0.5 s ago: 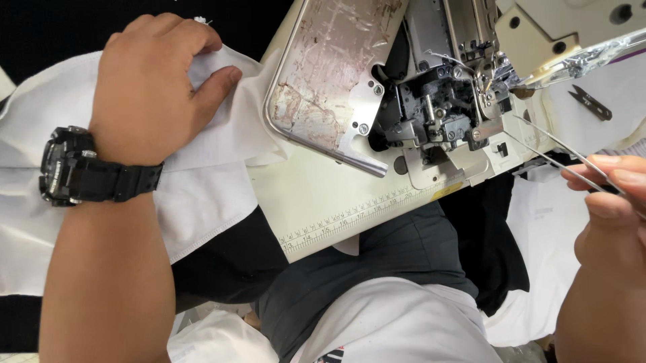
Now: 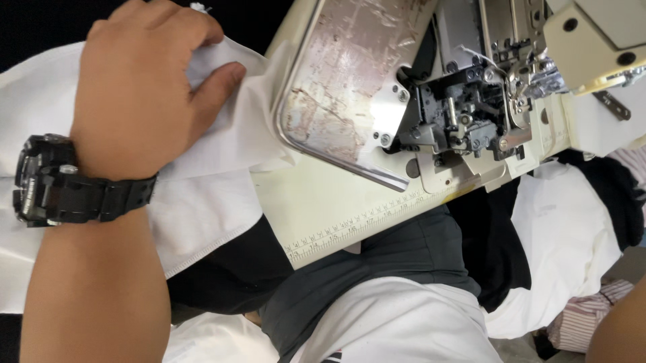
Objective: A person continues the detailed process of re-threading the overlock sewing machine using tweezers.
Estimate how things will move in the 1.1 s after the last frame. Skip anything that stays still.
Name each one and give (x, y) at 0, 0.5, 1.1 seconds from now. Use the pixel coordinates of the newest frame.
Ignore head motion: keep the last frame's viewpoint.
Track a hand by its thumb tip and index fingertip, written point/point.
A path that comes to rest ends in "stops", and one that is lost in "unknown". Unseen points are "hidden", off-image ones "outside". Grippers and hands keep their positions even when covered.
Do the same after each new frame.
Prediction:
curved metal tweezers: (625, 155) (642, 139) (618, 172)
left hand: (238, 80)/(215, 48) (215, 67)/(199, 46) (186, 56)/(175, 34)

